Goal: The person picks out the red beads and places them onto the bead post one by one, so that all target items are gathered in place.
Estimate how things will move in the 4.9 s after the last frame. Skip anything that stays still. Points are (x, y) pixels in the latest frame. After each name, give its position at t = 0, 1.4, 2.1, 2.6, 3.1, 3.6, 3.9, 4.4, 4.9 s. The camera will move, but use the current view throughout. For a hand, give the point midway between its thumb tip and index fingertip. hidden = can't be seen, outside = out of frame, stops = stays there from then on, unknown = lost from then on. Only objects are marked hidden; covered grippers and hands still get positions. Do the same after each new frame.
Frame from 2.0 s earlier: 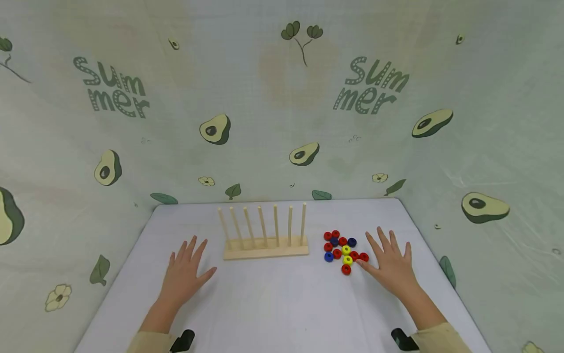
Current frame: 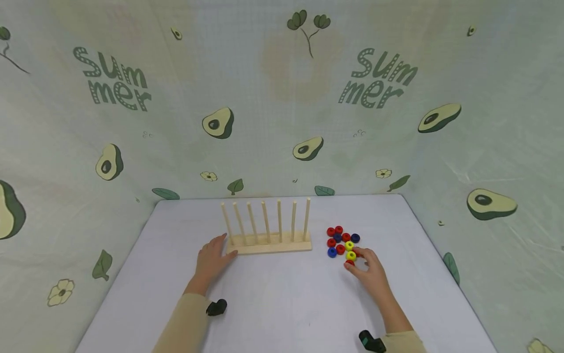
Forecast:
red bead: (350, 264) (349, 265) (350, 265) (343, 259) (329, 248) (311, 233) (303, 226) (292, 217) (277, 209)
right hand: (352, 259) (351, 270) (352, 270) (345, 263) (329, 252) (311, 238) (302, 231) (290, 221) (276, 213)

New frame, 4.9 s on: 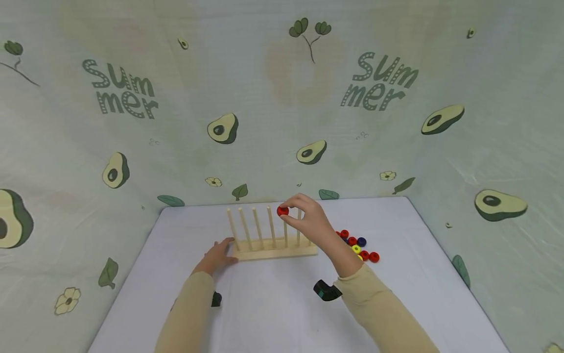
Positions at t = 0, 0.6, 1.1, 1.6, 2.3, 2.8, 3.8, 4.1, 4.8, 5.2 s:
red bead: (283, 211) (274, 208) (271, 206) (269, 205) (269, 204) (268, 205) (268, 207) stops
right hand: (281, 215) (272, 211) (268, 209) (267, 207) (266, 206) (266, 207) (266, 209) stops

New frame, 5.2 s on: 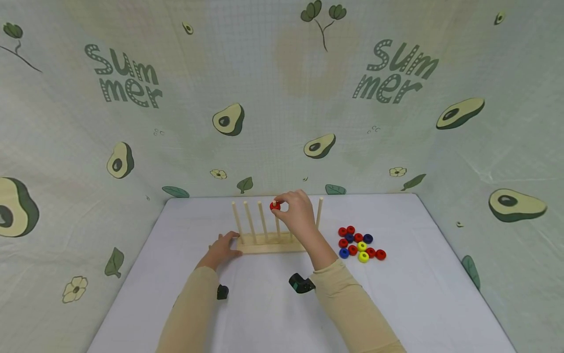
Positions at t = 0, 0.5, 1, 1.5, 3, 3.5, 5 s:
red bead: (275, 206) (280, 240) stops
right hand: (274, 207) (274, 207) (279, 200) (301, 208) (344, 224) (351, 231) (355, 247)

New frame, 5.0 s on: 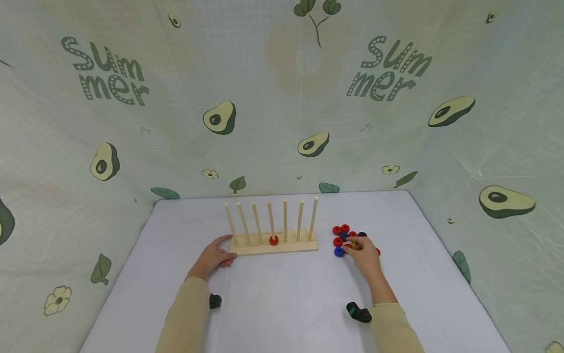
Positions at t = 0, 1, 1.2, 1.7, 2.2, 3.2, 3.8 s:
red bead: (347, 247) (348, 248) (348, 249) (349, 248) (348, 248) (343, 247) (333, 242)
right hand: (350, 246) (350, 251) (351, 251) (351, 251) (351, 251) (343, 250) (331, 245)

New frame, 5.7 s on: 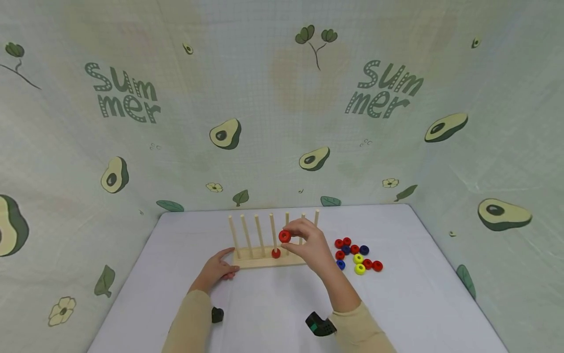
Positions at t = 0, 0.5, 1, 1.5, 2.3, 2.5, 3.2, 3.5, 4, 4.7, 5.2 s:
red bead: (285, 236) (282, 225) (280, 216) (279, 212) (274, 211) stops
right hand: (282, 240) (280, 228) (278, 219) (277, 214) (273, 213) (272, 213) (271, 213) (271, 213) stops

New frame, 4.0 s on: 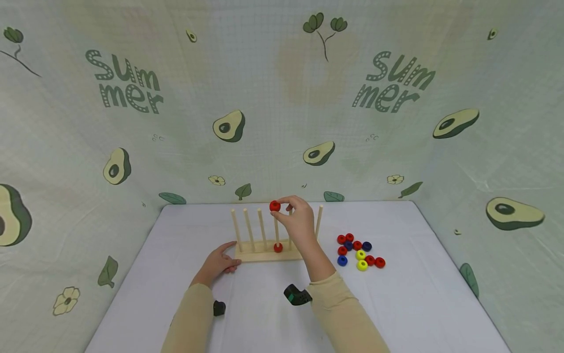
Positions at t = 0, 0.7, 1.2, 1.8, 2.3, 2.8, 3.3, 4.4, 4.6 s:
red bead: (275, 206) (275, 207) (275, 209) (275, 210) (275, 210) (279, 244) stops
right hand: (274, 209) (274, 211) (275, 212) (275, 214) (275, 214) (274, 214) (276, 212) (310, 228) (316, 230)

